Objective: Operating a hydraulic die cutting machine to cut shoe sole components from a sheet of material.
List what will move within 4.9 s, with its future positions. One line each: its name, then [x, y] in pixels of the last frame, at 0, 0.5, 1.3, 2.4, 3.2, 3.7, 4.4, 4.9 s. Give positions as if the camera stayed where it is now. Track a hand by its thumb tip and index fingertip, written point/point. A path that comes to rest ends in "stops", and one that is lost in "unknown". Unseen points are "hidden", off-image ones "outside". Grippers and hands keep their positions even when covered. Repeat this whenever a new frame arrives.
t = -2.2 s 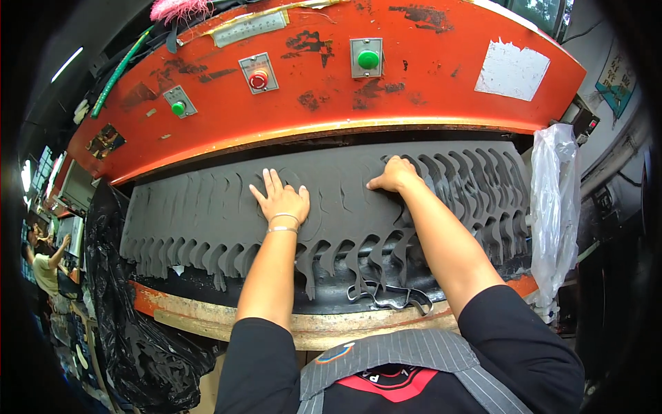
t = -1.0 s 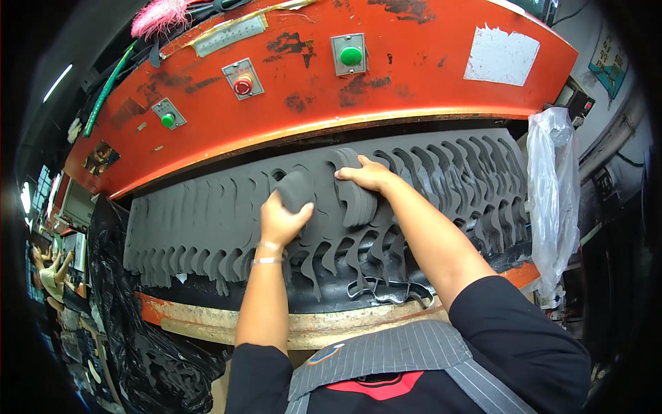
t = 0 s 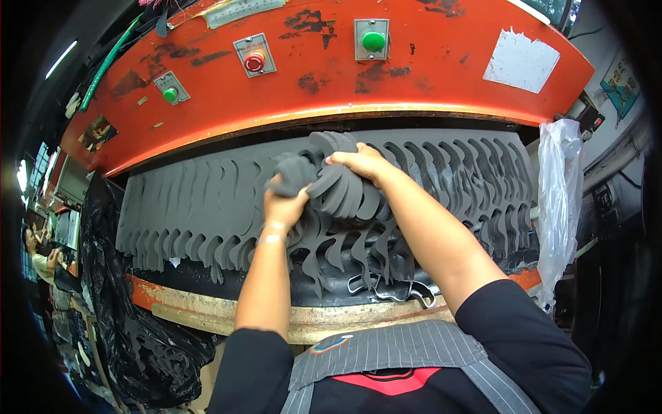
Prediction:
bunch of grey foam pieces: [346, 181] [347, 175] [593, 198] [536, 258] hidden hidden hidden hidden
bunch of grey foam pieces: [293, 176] [286, 214] [335, 169] [590, 194] hidden hidden hidden hidden
bunch of grey foam pieces: hidden hidden hidden hidden hidden [281, 199] [286, 193] [255, 167]
clear plastic bag: [560, 202] [560, 202] [560, 202] [527, 223] [561, 245] stops
left hand: [306, 187]/[291, 177] [304, 228]/[290, 207] [348, 154]/[345, 158] [597, 178]/[590, 176] [506, 313]/[499, 296] [243, 377]/[241, 369] [134, 217]/[135, 214] [145, 174]/[142, 181]
right hand: [333, 161]/[361, 148] [337, 154]/[359, 142] [597, 207]/[594, 199] [552, 286]/[546, 288] [588, 218]/[577, 198] [274, 172]/[292, 157] [268, 183]/[289, 165] [249, 152]/[264, 155]

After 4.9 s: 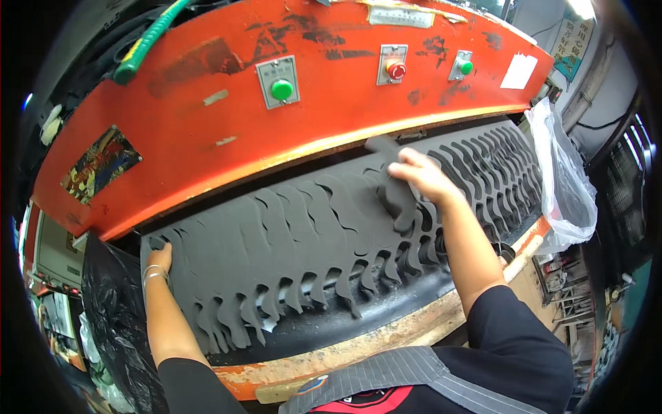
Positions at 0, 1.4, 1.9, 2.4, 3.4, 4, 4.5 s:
bunch of grey foam pieces: [396, 186] [365, 226] [390, 220] [431, 219] [328, 220] [512, 274] [340, 229]
bunch of grey foam pieces: [160, 248] [182, 242] [197, 249] [173, 280] [198, 260] [202, 259] [206, 265]
left hand: [167, 246]/[160, 257] [199, 249]/[187, 251] [203, 255]/[201, 250] [179, 260]/[179, 255] [203, 237]/[200, 238] [212, 236]/[206, 239] [208, 240]/[210, 249]
right hand: [391, 172]/[397, 173] [355, 198]/[369, 175] [360, 203]/[371, 199] [408, 192]/[397, 182] [296, 208]/[312, 220] [525, 223]/[516, 221] [316, 206]/[326, 200]

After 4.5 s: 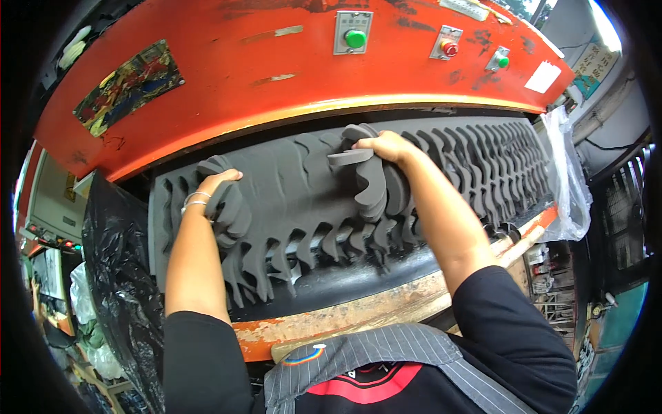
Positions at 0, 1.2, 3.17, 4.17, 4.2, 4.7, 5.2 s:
bunch of grey foam pieces: [372, 176] [556, 223] hidden [558, 321] [556, 323] [559, 281] [556, 179]
bunch of grey foam pieces: [228, 204] [253, 190] [532, 153] [585, 174] [582, 168] [575, 145] hidden
clear plastic bag: [566, 176] [566, 176] [566, 176] [566, 176] [566, 176] [566, 176] [531, 144]
left hand: [234, 177]/[232, 188] [265, 160]/[255, 167] [583, 207]/[580, 209] [606, 200]/[605, 203] [601, 184]/[600, 186] [576, 129]/[575, 134] [545, 193]/[537, 186]
right hand: [354, 149]/[360, 148] [532, 171]/[504, 172] [466, 119]/[458, 111] [563, 311]/[564, 301] [557, 320]/[558, 310] [559, 276]/[556, 268] [565, 183]/[560, 178]

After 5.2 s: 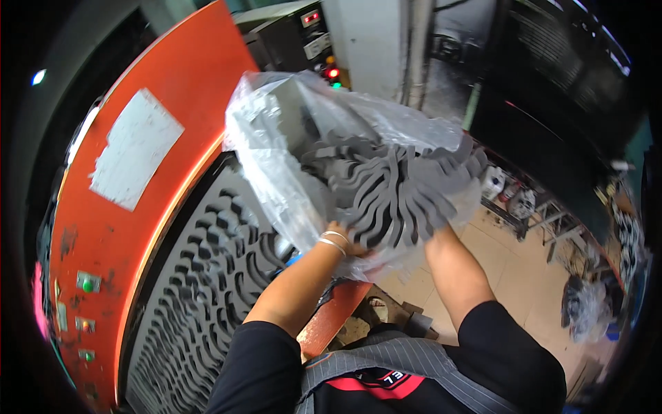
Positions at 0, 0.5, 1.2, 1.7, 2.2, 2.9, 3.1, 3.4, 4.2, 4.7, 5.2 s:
bunch of grey foam pieces: [393, 191] [430, 173] hidden hidden hidden hidden hidden hidden hidden hidden hidden
bunch of grey foam pieces: hidden hidden hidden hidden [159, 397] outside [153, 410] [161, 400] outside outside outside
bunch of grey foam pieces: hidden hidden hidden hidden [161, 413] [162, 401] [151, 409] outside [152, 392] [149, 391] [123, 376]
clear plastic bag: [321, 166] [338, 200] stops
left hand: [368, 254]/[359, 236] [370, 301]/[366, 294] outside outside [151, 405]/[148, 403] [150, 397]/[155, 393] [150, 409]/[147, 403] outside [147, 391]/[150, 387] [144, 383]/[145, 378] [113, 365]/[106, 352]
right hand: [416, 187]/[405, 180] [450, 164]/[468, 159] [171, 389]/[168, 379] [160, 403]/[152, 389] [158, 404]/[151, 380] outside/[140, 411] [148, 412]/[147, 398] [151, 401]/[152, 383] outside outside outside

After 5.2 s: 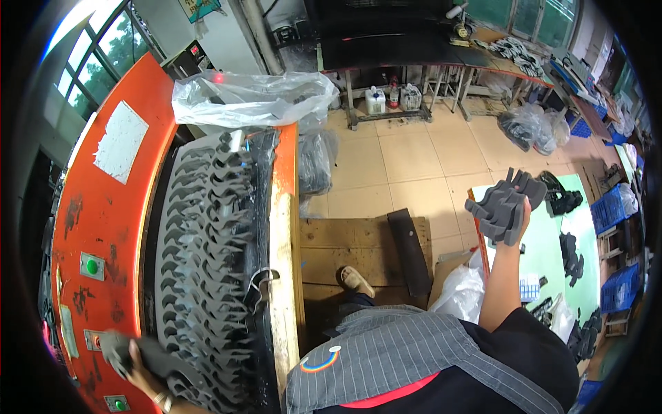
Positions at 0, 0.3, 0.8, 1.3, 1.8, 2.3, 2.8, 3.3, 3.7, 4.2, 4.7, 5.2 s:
large grey die-cut foam sheet: [205, 269] [205, 269] [205, 269] [205, 269] [205, 269] [205, 269] [259, 316] [268, 314] [269, 318] [285, 325] [276, 313] [274, 318]
curved metal cutting die: [260, 289] [260, 289] [260, 289] [260, 289] [260, 289] [260, 289] [260, 289] [283, 319] [227, 271] [207, 235] [193, 238] [193, 238]
bunch of grey foam pieces: [505, 205] [489, 156] [428, 90] [283, 96] [314, 102] hidden hidden hidden hidden hidden hidden hidden
bunch of grey foam pieces: [150, 362] [183, 159] [267, 104] hidden hidden hidden hidden hidden hidden hidden hidden hidden
left hand: [133, 347]/[125, 340] [156, 149]/[161, 143] [257, 95]/[265, 108] [302, 125]/[301, 124] [285, 167]/[279, 169] [201, 350]/[203, 348] [181, 343]/[191, 339] [193, 347]/[199, 346] [201, 352]/[209, 350] [236, 363]/[241, 360] [225, 371]/[231, 366] [225, 366]/[232, 366]
right hand: [526, 198]/[516, 186] [506, 143]/[494, 133] [439, 67]/[421, 66] [278, 82]/[273, 94] [303, 92]/[305, 86] [265, 85]/[263, 85] [285, 293]/[267, 286] [295, 289]/[278, 294] [243, 233]/[226, 245] [226, 217]/[209, 206] [242, 182]/[256, 186] [220, 193]/[232, 175]

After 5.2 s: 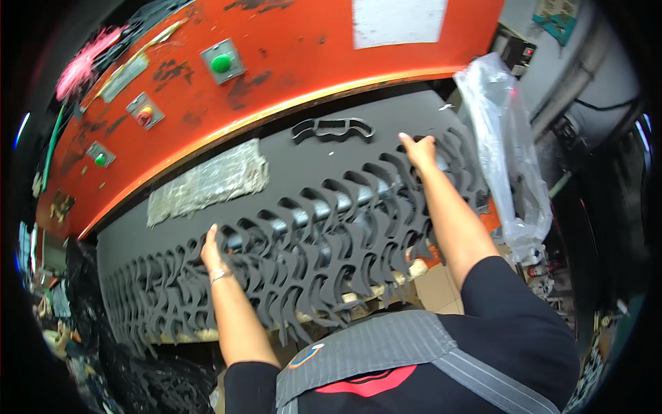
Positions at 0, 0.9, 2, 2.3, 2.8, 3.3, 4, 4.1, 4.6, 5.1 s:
large grey die-cut foam sheet: [290, 228] [273, 252] [244, 259] [238, 257] [236, 244] [228, 249] [237, 243] [232, 246] [245, 238] [245, 238]
flat tape-wrapped block: [209, 183] [209, 183] [195, 183] [191, 177] [211, 147] [207, 154] [200, 161] [189, 177] [195, 186] [179, 227]
left hand: [212, 223]/[216, 228] [247, 246]/[236, 245] [251, 256]/[258, 254] [246, 259]/[254, 261] [241, 258]/[248, 256] [242, 255]/[251, 256] [251, 251]/[259, 249] [246, 251]/[254, 248] [201, 241]/[198, 232] [194, 295]/[201, 283]
right hand: [400, 135]/[424, 138] [437, 145]/[450, 133] [221, 196]/[216, 172] [206, 184]/[204, 163] [203, 156]/[213, 152] [219, 159]/[222, 154] [213, 190]/[214, 189] [215, 216]/[215, 215] [224, 176]/[240, 173] [228, 229]/[218, 216]

